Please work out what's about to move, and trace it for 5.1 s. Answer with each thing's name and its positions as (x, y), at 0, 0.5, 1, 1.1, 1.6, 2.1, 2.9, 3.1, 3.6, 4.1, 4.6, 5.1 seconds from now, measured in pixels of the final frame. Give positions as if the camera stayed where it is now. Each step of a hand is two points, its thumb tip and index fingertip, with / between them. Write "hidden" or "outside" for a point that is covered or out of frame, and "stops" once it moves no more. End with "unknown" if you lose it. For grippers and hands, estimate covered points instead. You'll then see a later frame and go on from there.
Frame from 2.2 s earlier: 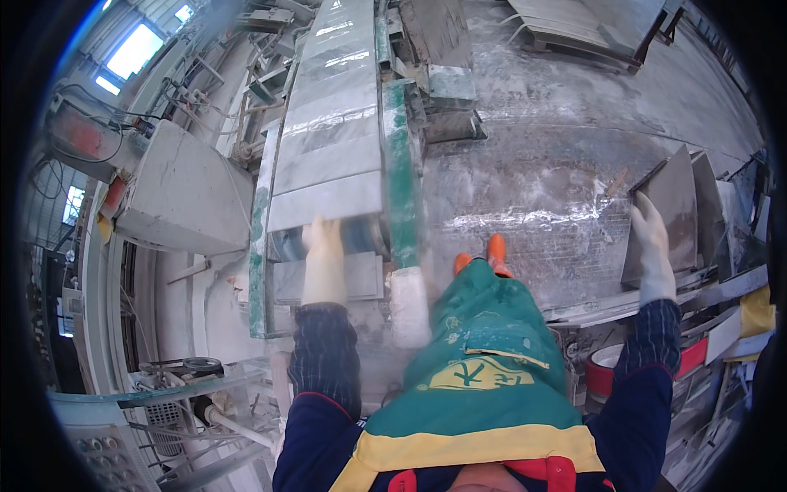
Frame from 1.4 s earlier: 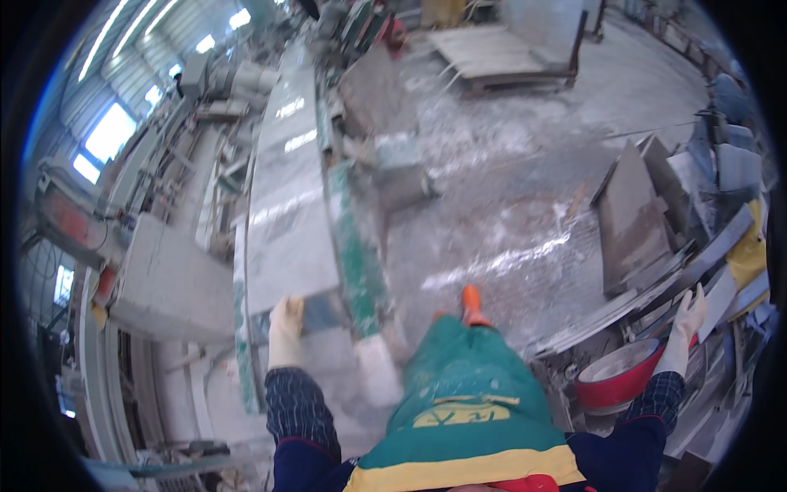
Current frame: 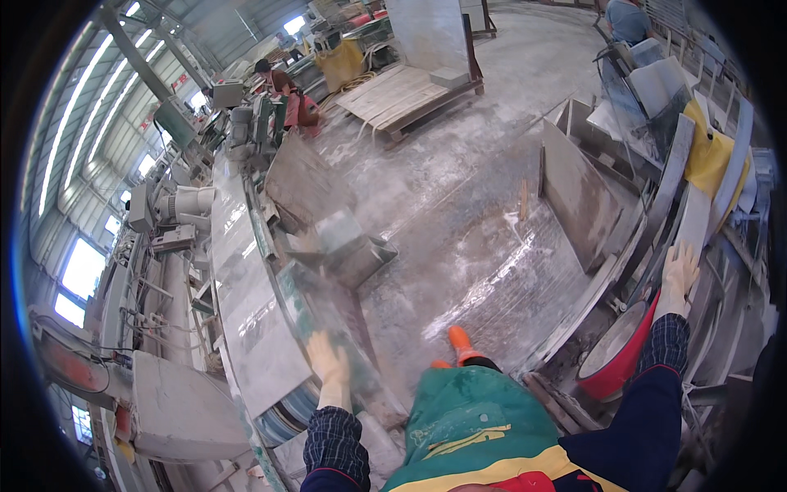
light gray marble tile: (692, 228) (692, 228) (692, 228) (692, 228) (692, 228) (692, 228) (692, 228) (692, 228) (692, 228) (692, 228) (667, 289) (537, 224)
left hand: (340, 348)/(323, 331) (339, 346)/(323, 331) (337, 346)/(325, 330) (337, 346)/(324, 330) (336, 346)/(325, 330) (337, 346)/(326, 330) (336, 346)/(326, 331) (335, 347)/(325, 331) (328, 350)/(321, 335) (336, 348)/(327, 334) (342, 343)/(332, 331) (369, 304)/(370, 290)

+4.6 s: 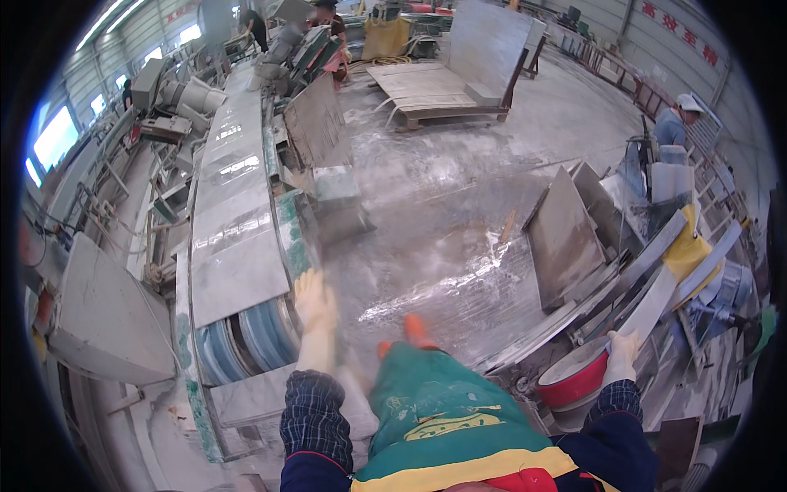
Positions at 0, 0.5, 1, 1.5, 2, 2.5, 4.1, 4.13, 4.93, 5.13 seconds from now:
light gray marble tile: (638, 323) (583, 234) (272, 304) (241, 331) (241, 319) (241, 317) (241, 296) stops
left hand: (326, 289)/(320, 274) (387, 254)/(385, 243) (264, 322)/(255, 313) (238, 345)/(227, 342) (236, 331)/(230, 331) (236, 330)/(239, 341) (314, 292)/(305, 270) stops
right hand: (611, 335)/(637, 328) (578, 276)/(591, 242) (341, 312)/(305, 283) (591, 257)/(593, 245) (640, 312)/(648, 307) (633, 317)/(643, 312) (634, 308)/(646, 308) (633, 309)/(646, 308) (630, 313)/(641, 311) (630, 314)/(640, 312)

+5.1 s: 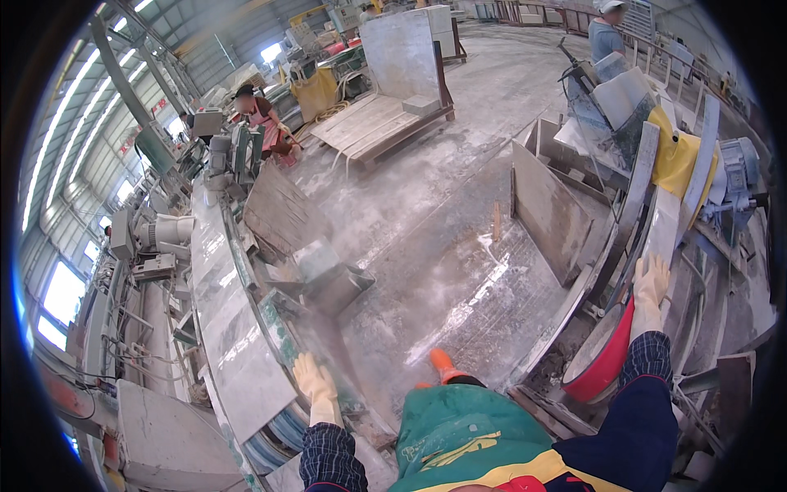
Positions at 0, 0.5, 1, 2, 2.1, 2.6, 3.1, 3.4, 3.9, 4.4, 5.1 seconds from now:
light gray marble tile: (662, 239) (662, 239) (662, 239) (662, 239) (662, 239) (662, 239) (654, 264) (647, 229) (278, 370) (269, 432) (272, 417)
right hand: (641, 262)/(652, 254) (640, 267)/(651, 258) (638, 272)/(650, 262) (648, 244)/(659, 234) (648, 245)/(659, 235) (635, 276)/(653, 263) (634, 285)/(655, 269) (629, 235)/(642, 225) (351, 367)/(318, 349) (401, 290)/(387, 272) (665, 247)/(674, 239)

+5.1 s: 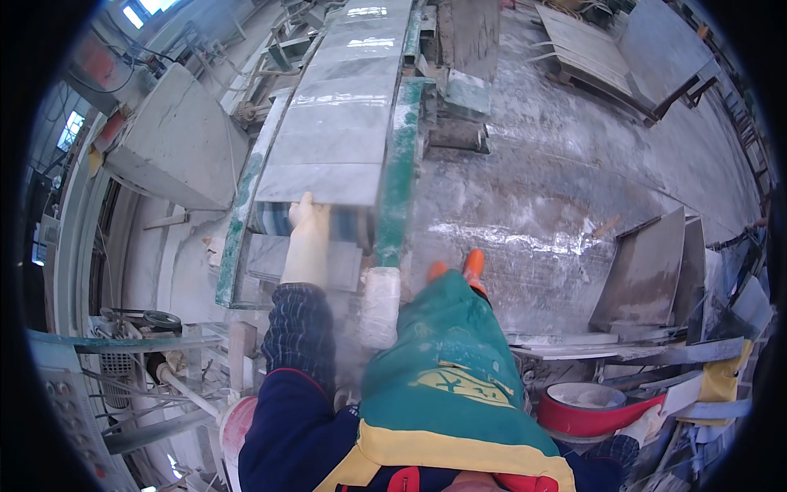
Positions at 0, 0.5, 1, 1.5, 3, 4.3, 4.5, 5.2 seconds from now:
light gray marble tile: (318, 183) (316, 182) (318, 180) (318, 177) (324, 158) stops
left hand: (309, 193)/(300, 186) (311, 191)/(312, 197) (312, 189)/(310, 193) (309, 186)/(308, 189) (419, 188)/(416, 162) (411, 188)/(408, 161) stops
right hand: (660, 404)/(666, 409) (653, 403)/(658, 405) (651, 404)/(658, 403) (646, 406)/(655, 404) (654, 390)/(660, 399) (646, 394)/(654, 400) stops

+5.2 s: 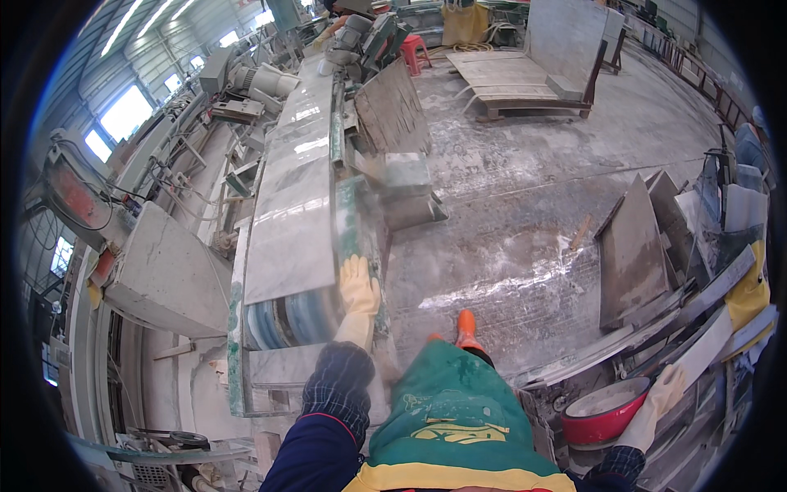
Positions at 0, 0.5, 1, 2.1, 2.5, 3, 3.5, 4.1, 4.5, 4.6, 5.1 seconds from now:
light gray marble tile: (691, 364) (691, 364) (691, 364) (664, 392) (678, 375) (455, 241) (287, 294) (290, 294) (288, 294) (289, 293) (282, 291)
left hand: (372, 280)/(362, 258) (372, 280)/(363, 258) (368, 281)/(360, 260) (388, 275)/(374, 258) (386, 274)/(377, 259) (445, 258)/(448, 242) (281, 304)/(275, 300) (286, 304)/(279, 301) (284, 303)/(278, 301) (284, 302)/(281, 300) (276, 306)/(279, 313)
right hand: (670, 368)/(681, 366) (668, 368)/(681, 363) (690, 349)/(700, 347) (661, 366)/(674, 369) (667, 366)/(688, 363) (516, 275)/(512, 222) (408, 242)/(398, 203) (690, 346)/(701, 340) (686, 360)/(698, 357) (684, 360)/(697, 358) (669, 365)/(681, 366)

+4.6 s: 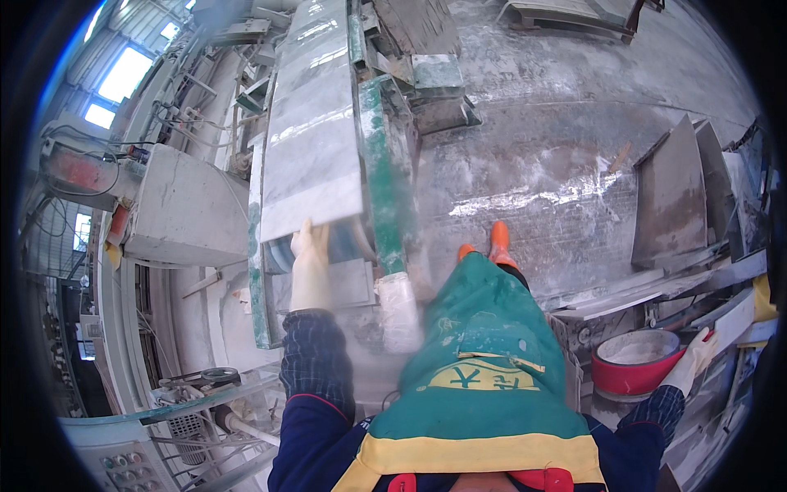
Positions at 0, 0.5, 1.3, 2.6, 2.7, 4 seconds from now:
left hand: (306, 218)/(303, 217) (298, 223)/(302, 230) (398, 183)/(401, 169) (408, 190)/(410, 177) stops
right hand: (708, 329)/(719, 331) (696, 329)/(705, 334) (685, 326)/(703, 332) (703, 324)/(713, 326) stops

